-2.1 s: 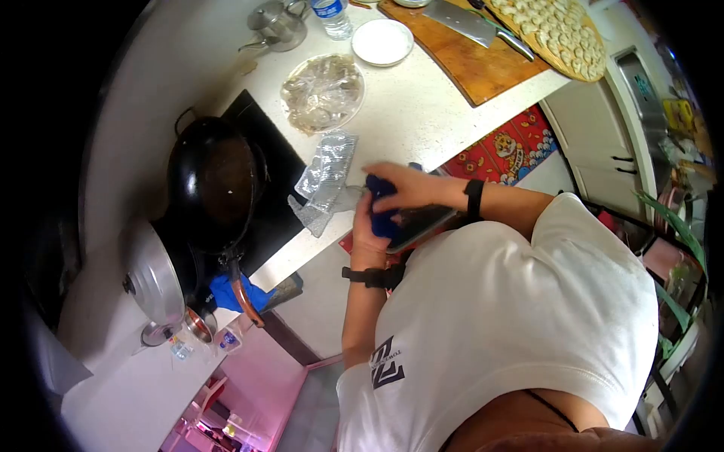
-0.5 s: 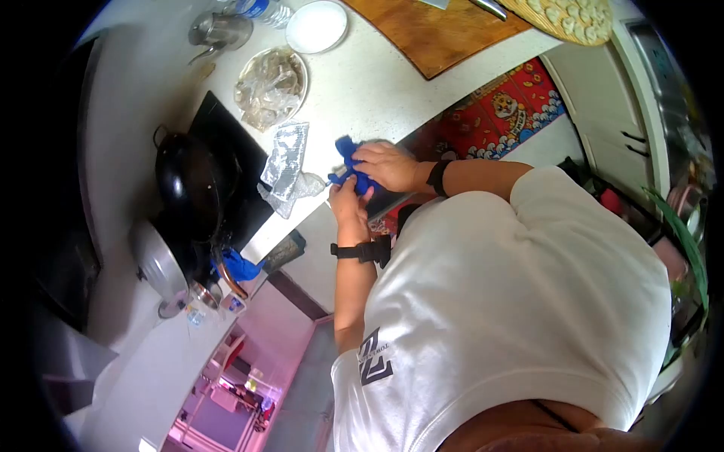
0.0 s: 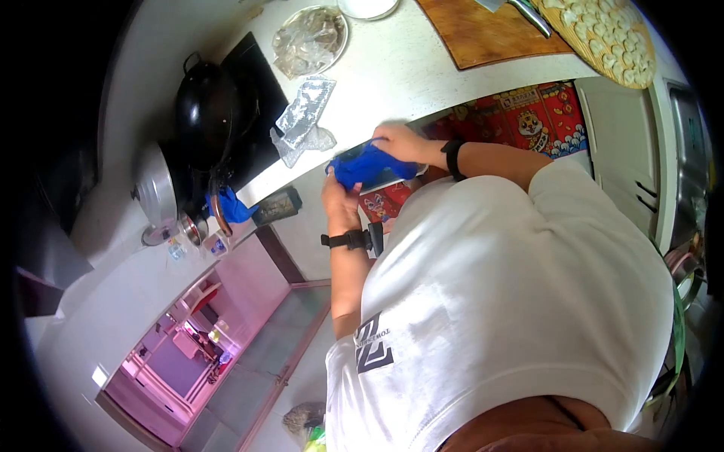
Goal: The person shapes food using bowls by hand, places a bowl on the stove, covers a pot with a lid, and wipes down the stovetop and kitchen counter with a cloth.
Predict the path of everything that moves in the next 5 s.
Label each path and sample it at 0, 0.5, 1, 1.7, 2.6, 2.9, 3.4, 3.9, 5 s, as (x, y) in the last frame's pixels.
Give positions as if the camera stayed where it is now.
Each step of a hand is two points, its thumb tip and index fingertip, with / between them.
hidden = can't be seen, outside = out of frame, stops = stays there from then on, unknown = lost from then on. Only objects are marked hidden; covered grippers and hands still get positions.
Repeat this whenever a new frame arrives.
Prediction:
small dark blue cloth: (369, 167) (363, 171) (357, 166) (364, 165) (362, 158) (337, 199) (350, 167) (352, 170) (359, 170)
left hand: (327, 166)/(334, 162) (343, 157)/(341, 152) (343, 163)/(340, 161) (358, 168)/(350, 154) (291, 182)/(330, 155) (297, 178)/(335, 153) (335, 167)/(357, 156) (337, 171)/(342, 162) (356, 168)/(354, 162)
right hand: (374, 143)/(373, 141) (351, 159)/(347, 155) (346, 174)/(338, 162) (351, 152)/(352, 146) (361, 155)/(360, 146) (331, 201)/(325, 190) (341, 137)/(333, 149) (357, 107)/(342, 127) (394, 197)/(383, 189)

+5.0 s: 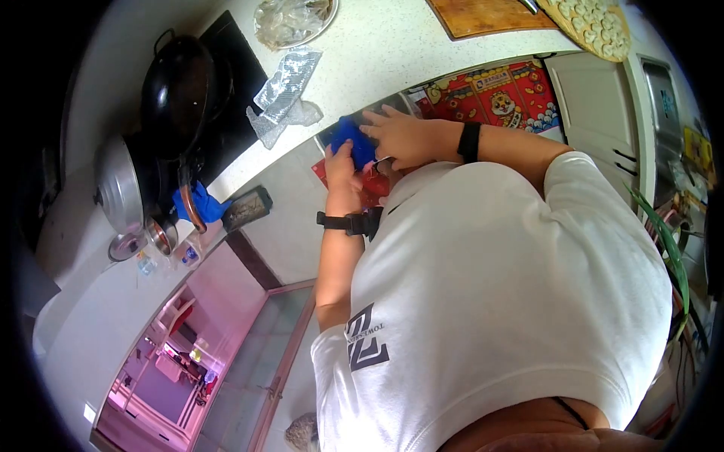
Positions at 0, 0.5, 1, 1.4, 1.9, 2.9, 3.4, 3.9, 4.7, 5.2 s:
small dark blue cloth: (352, 141) (355, 150) (359, 143) (350, 153) (365, 95) (388, 15) (329, 111) (404, 38) (317, 82) (240, 70)
silver mesh dishcloths: (285, 95) (285, 95) (285, 95) (285, 95) (285, 95) (305, 103) (287, 112) (321, 81) (373, 32) (373, 32)
left hand: (349, 139)/(345, 134) (344, 144)/(343, 141) (347, 139)/(354, 135) (331, 133)/(359, 125) (311, 122)/(339, 111) (293, 128)/(287, 123) (281, 136)/(272, 129) (307, 98)/(298, 87) (319, 129)/(313, 123) (293, 196)/(293, 191)
right hand: (395, 165)/(382, 158) (401, 154)/(396, 148) (369, 153)/(345, 131) (360, 170)/(336, 143) (370, 103)/(359, 93) (399, 25)/(384, 9) (351, 126)/(336, 129) (430, 57)/(413, 42) (336, 95)/(318, 85) (250, 84)/(236, 70)

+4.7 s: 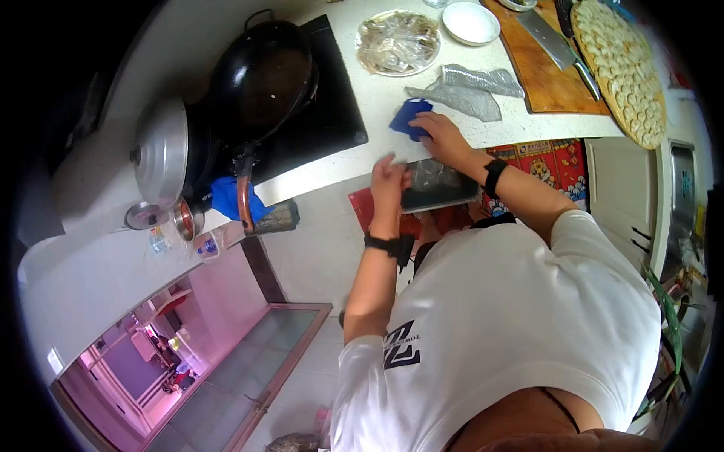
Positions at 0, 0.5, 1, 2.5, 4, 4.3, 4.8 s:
small dark blue cloth: (412, 119) (333, 80) (321, 145) (483, 139) (326, 165) (319, 165) (272, 184)
large bright blue cloth: (238, 199) (238, 199) (238, 199) (238, 199) (235, 196) (243, 190) (252, 197)
left hand: (401, 165)/(393, 156) (353, 221)/(352, 216) (349, 197)/(353, 193) (403, 203)/(406, 200) (251, 213)/(229, 213) (246, 201)/(225, 194) (248, 216)/(241, 210)
right hand: (425, 137)/(412, 122) (338, 98)/(329, 78) (341, 158)/(328, 156) (507, 153)/(498, 140) (335, 177)/(318, 166) (326, 176)/(312, 164) (281, 193)/(266, 186)

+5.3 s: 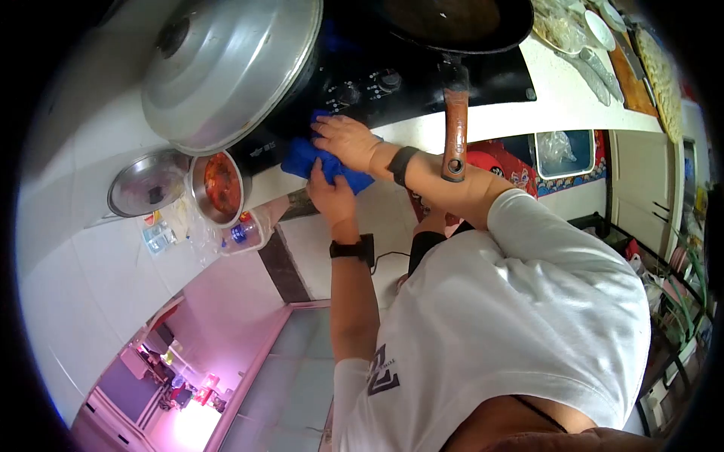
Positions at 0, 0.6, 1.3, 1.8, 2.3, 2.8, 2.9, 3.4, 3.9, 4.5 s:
small dark blue cloth: (324, 122) (474, 98) (459, 89) (471, 95) (504, 47) (519, 75) (533, 89) (579, 137) (572, 144) (477, 98)
large bright blue cloth: (322, 165) (420, 110) (384, 135) (388, 134) (388, 130) (414, 132) (406, 135) (396, 142) (389, 142) (378, 143)
left hand: (335, 177)/(318, 161) (442, 140)/(444, 123) (380, 163)/(371, 142) (389, 161)/(376, 137) (382, 169)/(372, 136) (393, 155)/(384, 144) (386, 156)/(379, 148) (390, 153)/(375, 149) (386, 157)/(372, 139) (382, 159)/(377, 136)
right hand: (330, 148)/(317, 140) (468, 114)/(459, 96) (469, 104)/(457, 90) (435, 97)/(426, 87) (508, 49)/(505, 34) (522, 89)/(518, 76) (538, 103)/(532, 92) (586, 141)/(582, 134) (579, 151)/(582, 134) (482, 121)/(478, 102)

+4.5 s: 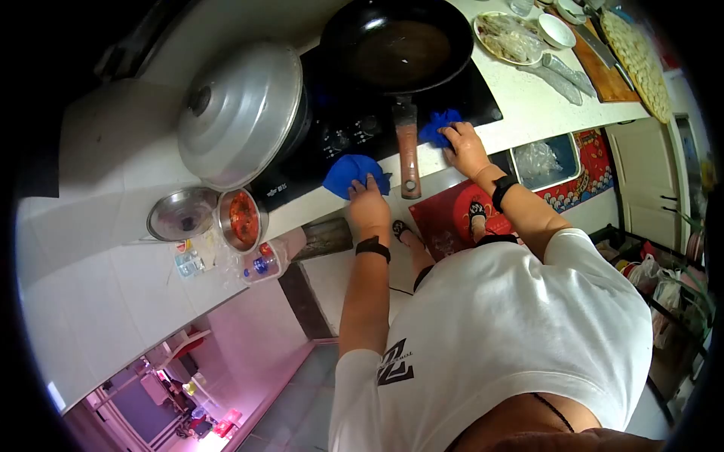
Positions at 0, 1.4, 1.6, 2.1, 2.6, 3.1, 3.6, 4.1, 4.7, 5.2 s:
small dark blue cloth: (440, 128) (327, 111) (324, 111) (321, 108) (319, 127) (308, 166) (342, 163) (420, 141) (533, 133) (562, 104)
large bright blue cloth: (354, 176) (329, 190) (329, 191) (328, 192) (323, 213) (306, 211) (320, 207) (374, 177) (420, 160) (479, 114)
left hand: (371, 193)/(366, 174) (325, 206)/(322, 188) (326, 206)/(324, 189) (325, 207)/(323, 191) (321, 221)/(316, 207) (298, 212)/(290, 203) (320, 208)/(308, 202) (399, 185)/(390, 173) (444, 164)/(437, 147) (510, 123)/(511, 106)
right hand: (449, 147)/(441, 130) (324, 129)/(323, 117) (325, 127)/(320, 118) (332, 107)/(328, 99) (310, 153)/(313, 149) (295, 189)/(281, 178) (341, 186)/(330, 174) (418, 167)/(410, 156) (528, 151)/(527, 135) (562, 115)/(564, 101)

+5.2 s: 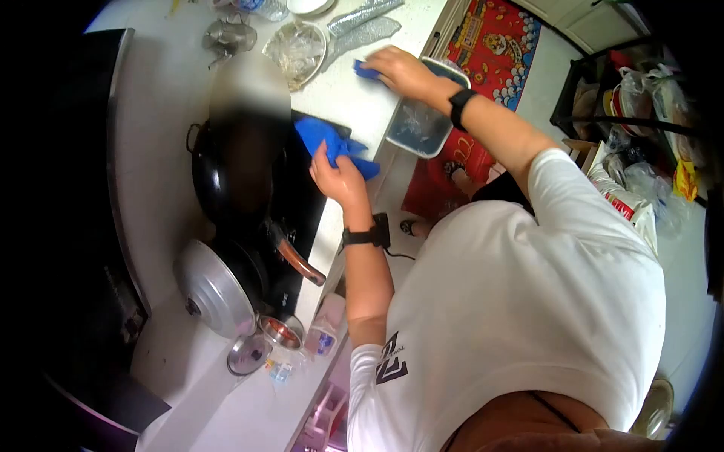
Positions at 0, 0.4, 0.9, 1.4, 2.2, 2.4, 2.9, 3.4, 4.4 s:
small dark blue cloth: (365, 69) (384, 90) (396, 127) (346, 167) (408, 101) (373, 136) (336, 185) (318, 241) (281, 306)
large bright blue cloth: (333, 147) (327, 104) (340, 104) stops
left hand: (336, 155)/(324, 141) (349, 120)/(315, 100) (387, 192)/(378, 182) (379, 247)/(372, 239) (347, 239)/(332, 237) (367, 222)/(349, 214) (371, 270)/(356, 267) (362, 297)/(346, 294) (299, 342)/(305, 333)
right hand: (377, 75)/(363, 65) (397, 105)/(383, 98) (409, 132)/(395, 124) (347, 180)/(345, 177) (418, 104)/(408, 97) (384, 137)/(367, 133) (361, 187)/(333, 188) (340, 243)/(320, 248) (286, 305)/(281, 303)

